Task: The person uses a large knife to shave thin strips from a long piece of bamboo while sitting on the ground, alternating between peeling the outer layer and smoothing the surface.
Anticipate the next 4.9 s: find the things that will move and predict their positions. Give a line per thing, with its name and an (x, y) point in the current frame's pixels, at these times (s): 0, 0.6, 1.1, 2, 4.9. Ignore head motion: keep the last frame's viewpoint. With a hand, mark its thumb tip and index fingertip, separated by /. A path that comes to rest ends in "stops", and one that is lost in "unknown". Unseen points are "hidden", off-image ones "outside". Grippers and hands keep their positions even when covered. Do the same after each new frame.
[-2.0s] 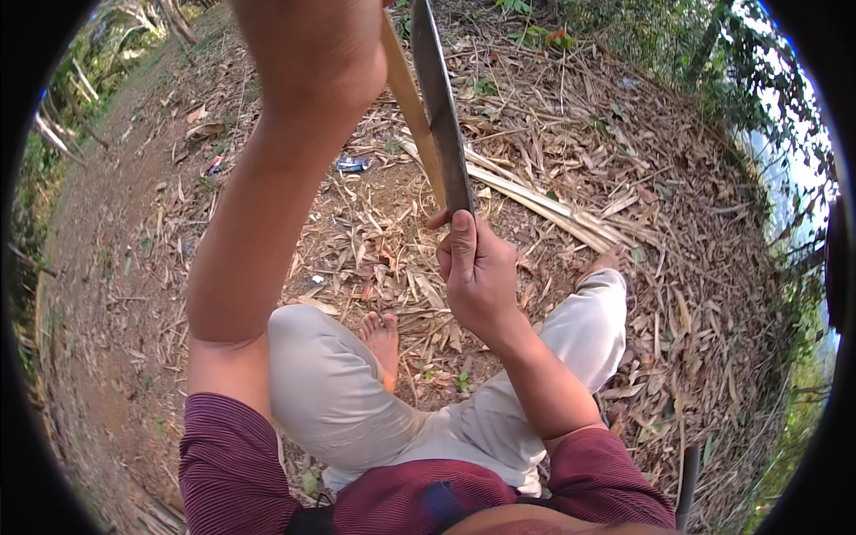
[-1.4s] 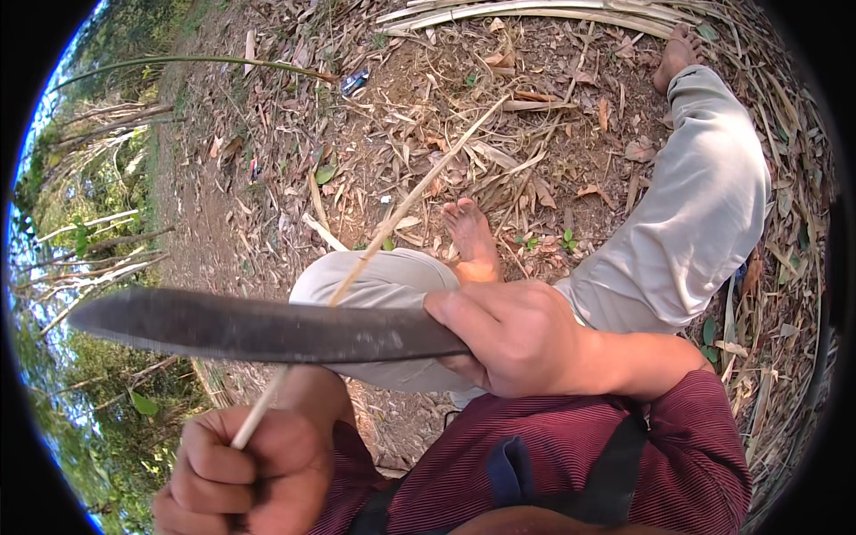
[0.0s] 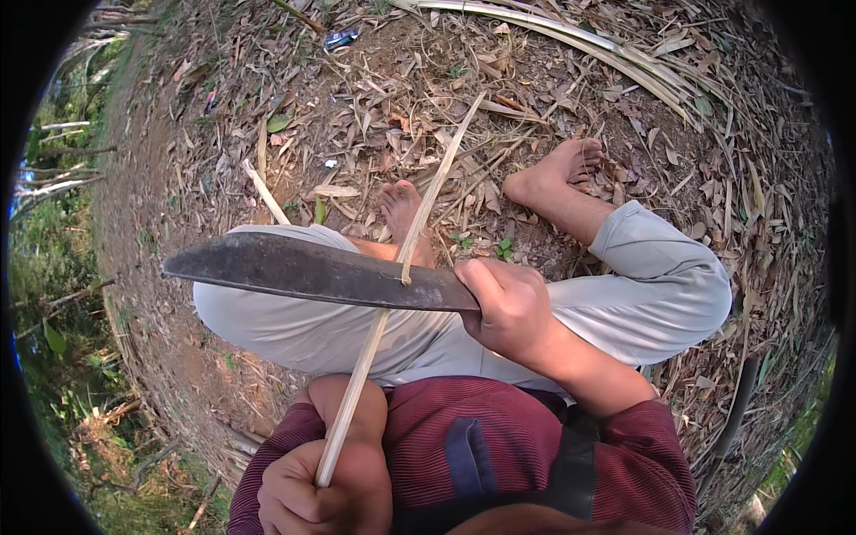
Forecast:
large knife with wooden handle: (361, 280) (372, 242) (323, 430) (460, 151) (498, 114)
long bamboo strip: (377, 328) (358, 304) (368, 290) (409, 311) hidden
right hand: (465, 286)/(472, 282) (455, 301)/(464, 276) (427, 373)/(420, 357) (495, 187)/(506, 190) (500, 154)/(509, 172)

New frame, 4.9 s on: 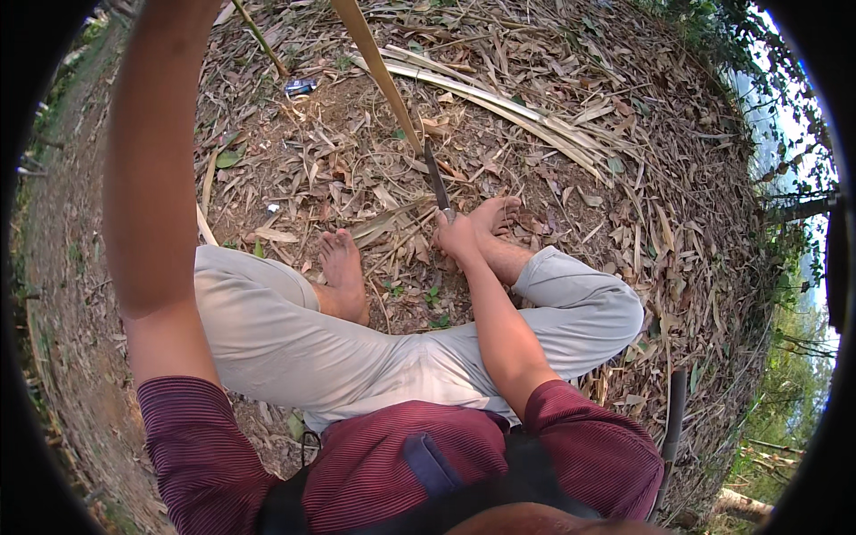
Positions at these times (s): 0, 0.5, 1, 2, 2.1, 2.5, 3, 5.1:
large knife with wooden handle: (437, 181) (537, 85) hidden (320, 155) (311, 168) (304, 188) (337, 177) (394, 179)
long bamboo strip: hidden outside outside (254, 104) (259, 100) (278, 163) (346, 217) hidden
right hand: (435, 215)/(441, 233) (487, 186)/(492, 154) unknown

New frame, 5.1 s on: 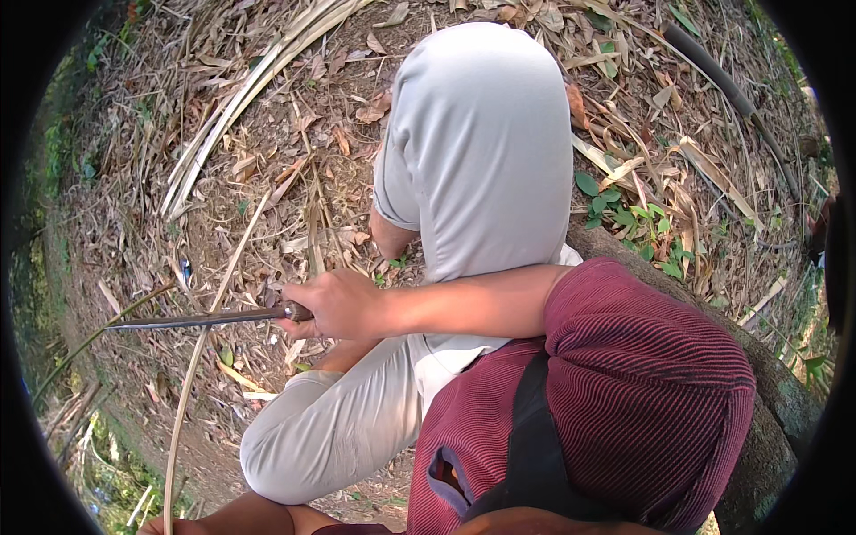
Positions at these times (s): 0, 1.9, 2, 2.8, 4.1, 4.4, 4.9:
large knife with wooden handle: (221, 318) (297, 204) (295, 207) (301, 203) (308, 190) (299, 200) (275, 209)
long bamboo strip: hidden (154, 456) (158, 461) (144, 497) outside outside (142, 514)
right hand: (282, 339)/(298, 314) (312, 229)/(333, 220) (313, 228)/(334, 219) (333, 234)/(344, 219) (346, 221)/(353, 210) (331, 228)/(343, 219) (308, 235)/(323, 227)

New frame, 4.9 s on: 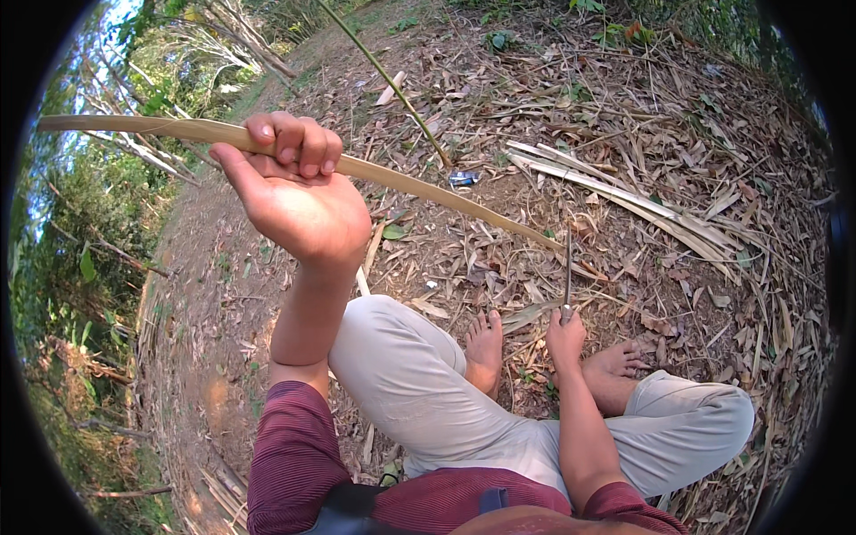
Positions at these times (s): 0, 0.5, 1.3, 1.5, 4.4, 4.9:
large knife with wooden handle: (568, 274) (472, 245) (543, 258) (517, 256) (518, 222) (543, 222)
long bamboo strip: (321, 158) (406, 205) (410, 205) (403, 207) hidden hidden
left hand: (206, 151)/(268, 140) (190, 200)/(275, 198) (173, 204)/(275, 209) (180, 197)/(260, 204) unknown
right hand: (556, 310)/(562, 320) (511, 328)/(529, 325) (536, 323)/(544, 327) (534, 329)/(543, 335) (533, 309)/(543, 313) (543, 309)/(545, 313)

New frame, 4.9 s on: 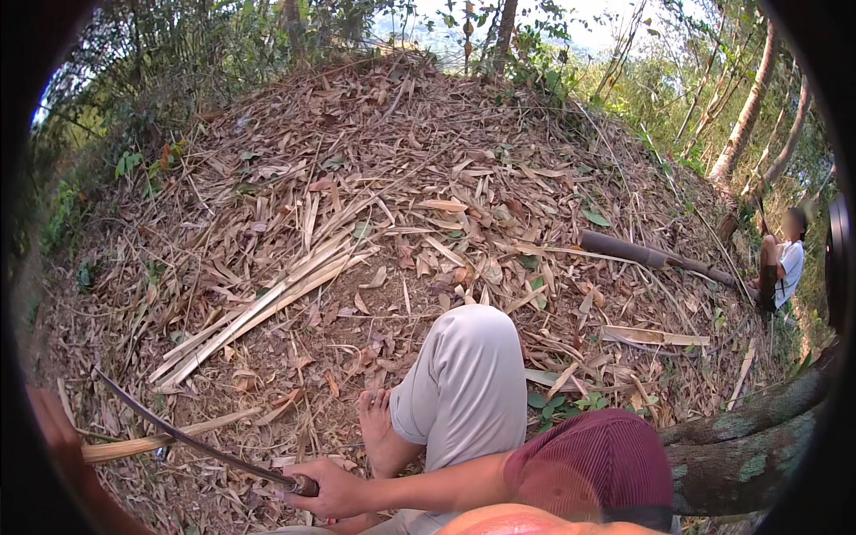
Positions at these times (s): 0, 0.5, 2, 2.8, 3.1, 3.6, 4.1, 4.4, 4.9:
large knife with wooden handle: (207, 449) (225, 443) (206, 457) (212, 459) (221, 448) (234, 460) (246, 444) (240, 456) (245, 438)
long bamboo strip: hidden (131, 477) (114, 465) (157, 496) (152, 501) (121, 481) stops
right hand: (286, 492)/(292, 489) (294, 486)/(304, 481) (285, 498)/(283, 489) (288, 494)/(285, 480) (287, 491)/(289, 483) (292, 492)/(292, 482) (290, 486)/(289, 480) (295, 498)/(293, 489) (283, 469)/(289, 470)

